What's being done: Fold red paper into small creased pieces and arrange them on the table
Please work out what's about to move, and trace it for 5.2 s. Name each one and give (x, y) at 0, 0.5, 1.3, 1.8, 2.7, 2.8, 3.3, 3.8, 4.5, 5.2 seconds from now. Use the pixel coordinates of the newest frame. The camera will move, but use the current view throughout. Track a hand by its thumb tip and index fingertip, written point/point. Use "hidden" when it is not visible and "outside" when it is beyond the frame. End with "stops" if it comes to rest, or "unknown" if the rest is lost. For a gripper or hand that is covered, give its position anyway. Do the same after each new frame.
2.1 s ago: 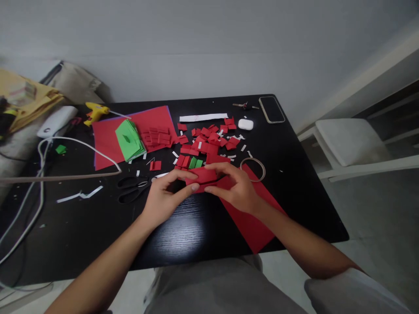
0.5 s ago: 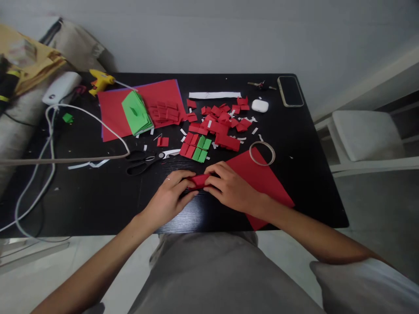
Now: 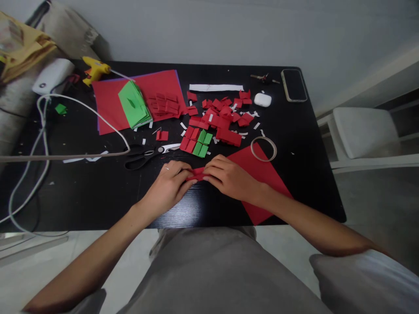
left hand: (196, 180)/(194, 179) (196, 178)/(194, 178) (190, 173)/(191, 175) (191, 176)/(196, 177) (188, 189)/(200, 180) (189, 189)/(199, 180) (188, 189)/(199, 181) (185, 191)/(193, 183) (195, 180)/(192, 183) (197, 177)/(193, 182)
right hand: (204, 176)/(200, 176) (202, 172)/(202, 176) (203, 173)/(202, 175) (207, 171)/(201, 177) (216, 185)/(203, 179) (216, 186)/(203, 179) (222, 184)/(212, 177) (210, 186)/(200, 179) (201, 177)/(205, 183) (215, 175)/(211, 177)

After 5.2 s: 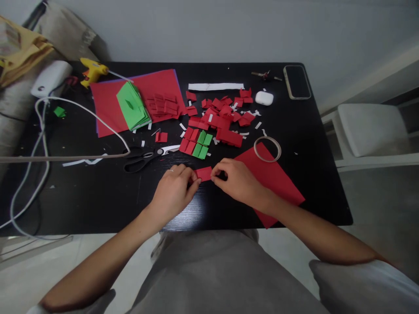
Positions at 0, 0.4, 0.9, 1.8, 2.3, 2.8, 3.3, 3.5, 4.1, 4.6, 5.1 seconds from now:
left hand: (197, 179)/(194, 184) (189, 181)/(183, 185) (189, 185)/(193, 176) (193, 184)/(194, 172) (191, 185)/(198, 177) (189, 187)/(198, 178) stops
right hand: (215, 176)/(212, 178) (215, 176)/(212, 180) (205, 181)/(200, 178) (206, 181)/(199, 176) (208, 183)/(201, 179) (209, 185)/(200, 180) (207, 183)/(200, 180) (208, 184)/(198, 181) (208, 184)/(199, 181) (207, 186)/(199, 183) (214, 182)/(206, 179)

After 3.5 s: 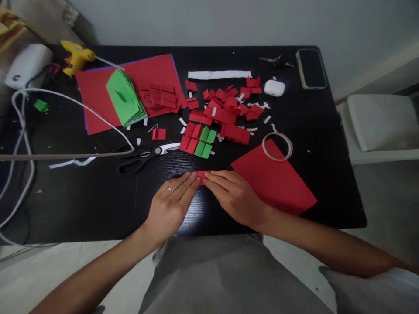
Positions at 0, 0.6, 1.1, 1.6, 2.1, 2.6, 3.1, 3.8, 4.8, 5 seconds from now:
small folded red paper: (201, 178) (201, 176) (200, 177) (202, 178) (203, 178) (201, 178) (200, 178) (202, 174) (219, 162) (219, 164)
left hand: (191, 191)/(203, 180) (193, 192)/(204, 181) (193, 193)/(204, 180) (193, 192)/(202, 182) (194, 191)/(204, 173) (188, 189)/(192, 171) (192, 186)/(191, 171) (199, 178)/(202, 170) (223, 157)/(208, 154) (223, 156)/(211, 157)
right hand: (211, 185)/(201, 182) (212, 186)/(201, 183) (211, 187)/(202, 184) (218, 183)/(209, 180) (220, 185)/(210, 179) (219, 185)/(209, 180) (216, 184)/(213, 176) (212, 180)/(204, 164) (220, 176)/(215, 147) (221, 179)/(214, 146)

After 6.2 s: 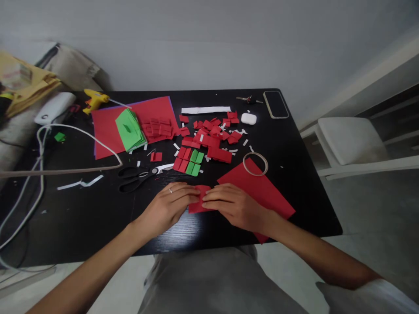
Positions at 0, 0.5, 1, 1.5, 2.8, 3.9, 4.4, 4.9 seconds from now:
left hand: (190, 202)/(200, 202) (199, 219)/(198, 204) (200, 218)/(200, 193) (200, 218)/(200, 197) (198, 218)/(199, 197) (197, 217)/(198, 199) stops
right hand: (216, 204)/(203, 208) (208, 220)/(198, 210) (209, 217)/(198, 210) (207, 215)/(197, 208) (206, 219)/(198, 201) (203, 217)/(195, 196) (206, 217)/(196, 207) (206, 217)/(195, 207)

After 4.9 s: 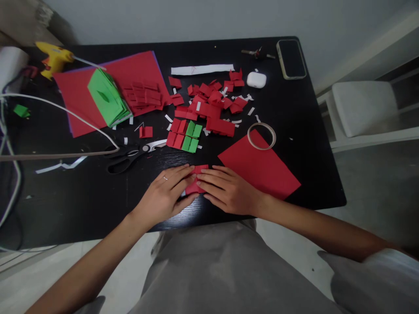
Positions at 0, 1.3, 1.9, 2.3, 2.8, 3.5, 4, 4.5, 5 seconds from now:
small folded red paper: (197, 180) (197, 180) (196, 171) (199, 158) (200, 159) (199, 153) stops
left hand: (195, 194)/(197, 180) (196, 195)/(198, 174) (198, 190)/(194, 159) (204, 158)/(196, 153) (206, 167)/(195, 154) (201, 157)/(189, 140) (202, 158)/(195, 155) (205, 157)/(191, 164) (202, 155)/(197, 160)
right hand: (206, 195)/(194, 185) (206, 188)/(196, 176) (198, 181)/(195, 159) (200, 169)/(198, 150) (201, 169)/(198, 154) (201, 159)/(209, 142) (202, 158)/(211, 137) (202, 155)/(212, 137) (204, 153)/(217, 136)

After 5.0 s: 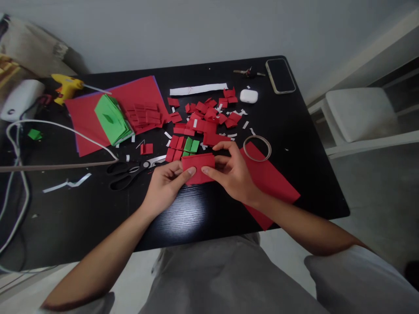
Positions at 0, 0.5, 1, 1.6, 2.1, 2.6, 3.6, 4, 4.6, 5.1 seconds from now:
small folded red paper: (198, 169) (197, 171) (197, 172) (197, 170) (199, 170) (201, 172) (207, 181) (208, 186) (207, 183) (201, 178)
left hand: (199, 171)/(195, 176) (196, 169)/(198, 170) (197, 170)/(198, 170) (197, 170)/(188, 180) (197, 173)/(186, 182) (195, 174)/(186, 183) (206, 183)/(195, 189) (206, 187)/(200, 193) (209, 184)/(197, 189) (203, 179)/(193, 186)
right hand: (200, 169)/(214, 152) (199, 171)/(199, 166) (197, 179)/(198, 162) (199, 174)/(204, 161) (198, 174)/(204, 167) (199, 176)/(203, 168) (196, 183)/(197, 175) (195, 182)/(198, 183) (197, 176)/(199, 175) (201, 167)/(204, 169)

